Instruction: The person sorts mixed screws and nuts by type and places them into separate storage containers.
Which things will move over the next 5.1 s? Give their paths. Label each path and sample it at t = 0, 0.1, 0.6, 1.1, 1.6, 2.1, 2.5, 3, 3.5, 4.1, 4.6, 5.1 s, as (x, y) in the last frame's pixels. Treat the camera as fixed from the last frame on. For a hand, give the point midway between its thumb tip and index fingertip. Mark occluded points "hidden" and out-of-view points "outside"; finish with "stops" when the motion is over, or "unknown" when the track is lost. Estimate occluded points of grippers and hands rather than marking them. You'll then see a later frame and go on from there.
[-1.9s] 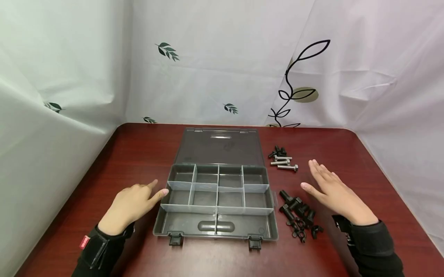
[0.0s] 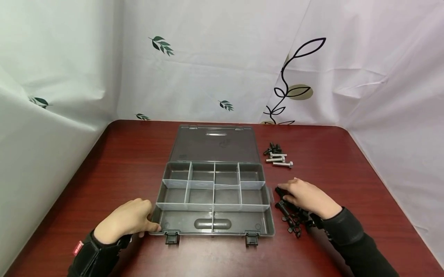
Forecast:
black hex bolt: (281, 192) (281, 192) (280, 193) (279, 192) (280, 191) (281, 191) (285, 186) (288, 178) (277, 173) (265, 166) (249, 167) (253, 175)
right hand: (284, 195) (284, 196) (282, 193) (281, 193) (281, 194) (282, 193) (285, 187) (289, 180) unknown

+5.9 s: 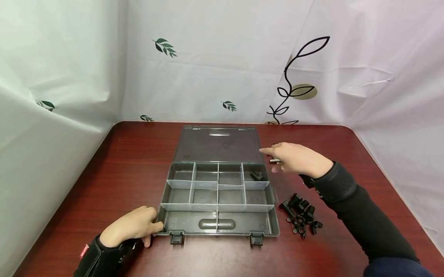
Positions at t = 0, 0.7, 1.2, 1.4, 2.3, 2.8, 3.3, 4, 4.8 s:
black hex bolt: (293, 200) (293, 200) (293, 200) (293, 200) (293, 200) (294, 201) (293, 200) (294, 199) (298, 189)
right hand: (270, 162) (291, 173) (300, 188) (299, 193) (299, 199) (298, 201) (299, 201) (300, 197) (302, 189)

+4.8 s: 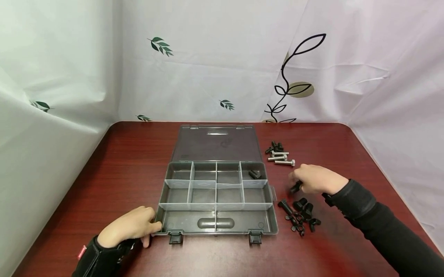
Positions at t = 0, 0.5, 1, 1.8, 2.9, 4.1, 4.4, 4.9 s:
black hex bolt: (296, 187) (297, 182) (290, 179) (280, 172) (260, 170) (254, 169) (246, 173) (246, 173)
right hand: (300, 186) (300, 182) (294, 178) (285, 172) (266, 166) (257, 166) (252, 164) (257, 164)

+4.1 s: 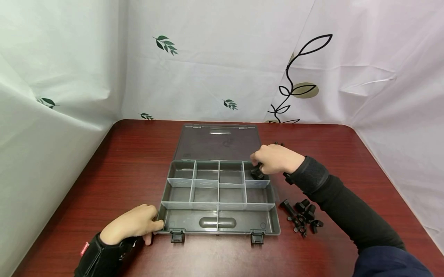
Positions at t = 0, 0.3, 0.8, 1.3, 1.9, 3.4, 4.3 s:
black hex bolt: (257, 169) (249, 174) stops
right hand: (260, 166) (255, 164) (260, 164) (277, 163) (291, 182) (289, 211) (287, 207)

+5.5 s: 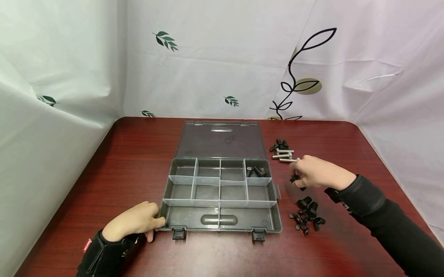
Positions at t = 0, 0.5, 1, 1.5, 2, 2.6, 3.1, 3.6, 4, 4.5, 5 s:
long black hex bolt: (298, 182) (289, 175) (279, 170) (264, 166) (258, 166) (256, 167) (254, 172) stops
right hand: (296, 183) (288, 177) (277, 171) (265, 167) (260, 167) (257, 167) (256, 162) (262, 161) (272, 161) (285, 164) (296, 173)

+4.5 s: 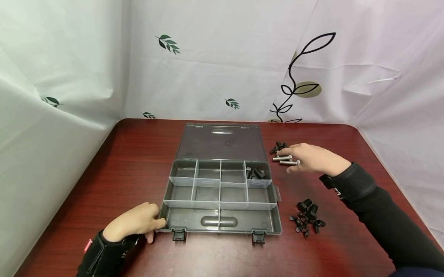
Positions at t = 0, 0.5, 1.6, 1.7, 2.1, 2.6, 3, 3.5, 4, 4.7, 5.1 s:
short thick black bolt: (304, 205) (304, 205) (304, 205) (304, 205) (303, 205) (303, 205) (304, 205) (303, 204) (304, 203) (303, 196) (302, 193)
right hand: (285, 165) (296, 175) (304, 199) (304, 202) (305, 208) (306, 209) (306, 209) (307, 208) (306, 207) (307, 198) (307, 194)

